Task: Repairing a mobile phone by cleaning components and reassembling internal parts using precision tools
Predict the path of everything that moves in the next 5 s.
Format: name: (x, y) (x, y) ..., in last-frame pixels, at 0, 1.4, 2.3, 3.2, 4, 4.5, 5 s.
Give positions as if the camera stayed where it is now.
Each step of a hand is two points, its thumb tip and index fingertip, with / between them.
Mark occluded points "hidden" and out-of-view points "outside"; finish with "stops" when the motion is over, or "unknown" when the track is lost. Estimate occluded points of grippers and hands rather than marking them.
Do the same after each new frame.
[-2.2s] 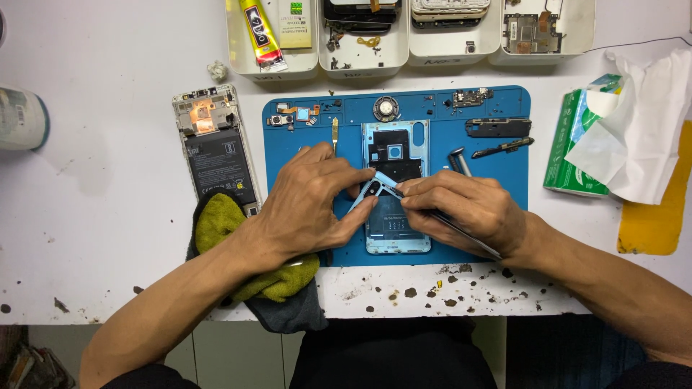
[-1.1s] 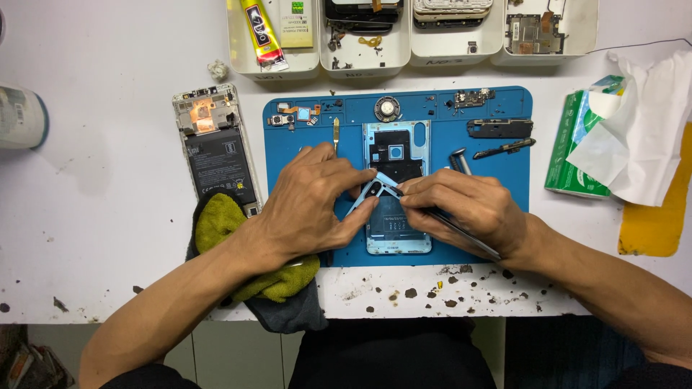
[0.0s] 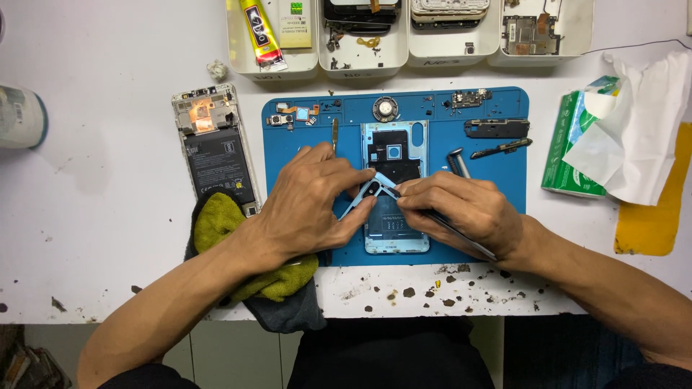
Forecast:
black precision tweezers: (446, 225) (460, 201) (447, 228) (444, 228) (473, 153) (489, 124) (454, 120)
right hand: (401, 201)/(401, 205) (412, 193)/(417, 182) (403, 209)/(406, 216) (402, 207)/(406, 214) (424, 158)/(418, 140) (435, 135)/(425, 109) (418, 147)/(414, 140)

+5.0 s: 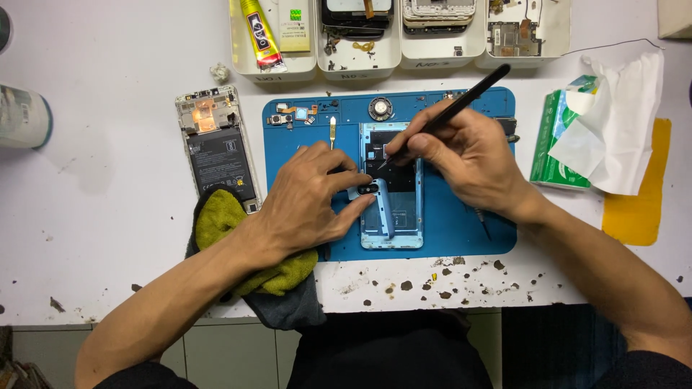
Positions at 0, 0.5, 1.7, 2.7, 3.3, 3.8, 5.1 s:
black precision tweezers: (446, 115) (426, 136) (421, 139) stops
right hand: (412, 141)/(408, 134) (395, 160)/(397, 154) (392, 167)/(393, 159) stops

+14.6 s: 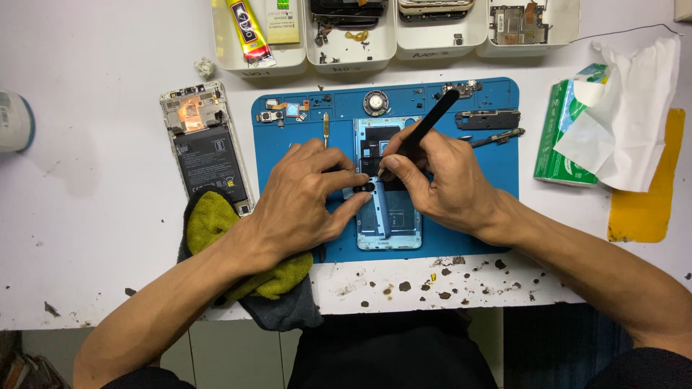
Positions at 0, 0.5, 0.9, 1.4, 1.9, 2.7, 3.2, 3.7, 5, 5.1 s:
black precision tweezers: (418, 132) (418, 132) (418, 132) (418, 130) (419, 130) (431, 127) (438, 121) (439, 115) (433, 131) (433, 134)
left hand: (371, 198)/(367, 179) (371, 198)/(367, 179) (370, 198)/(366, 179) (371, 198)/(367, 179) (371, 198)/(367, 179) (364, 191)/(365, 181) (364, 193)/(366, 175) (331, 158)/(309, 173) (360, 189)/(363, 181) (360, 188)/(362, 180)
right hand: (389, 159)/(390, 151) (388, 159)/(390, 151) (389, 160)/(389, 152) (388, 158)/(389, 150) (387, 158)/(390, 150) (397, 151)/(393, 140) (406, 139)/(402, 130) (405, 142)/(405, 128) (399, 158)/(394, 147) (398, 161)/(393, 152)

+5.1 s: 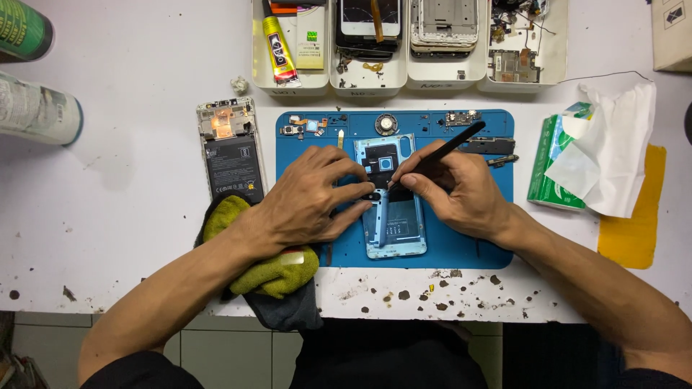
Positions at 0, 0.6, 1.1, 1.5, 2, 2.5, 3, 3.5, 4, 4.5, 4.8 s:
black precision tweezers: (436, 155) (427, 166) (428, 164) (438, 157) (429, 166) (427, 164) stops

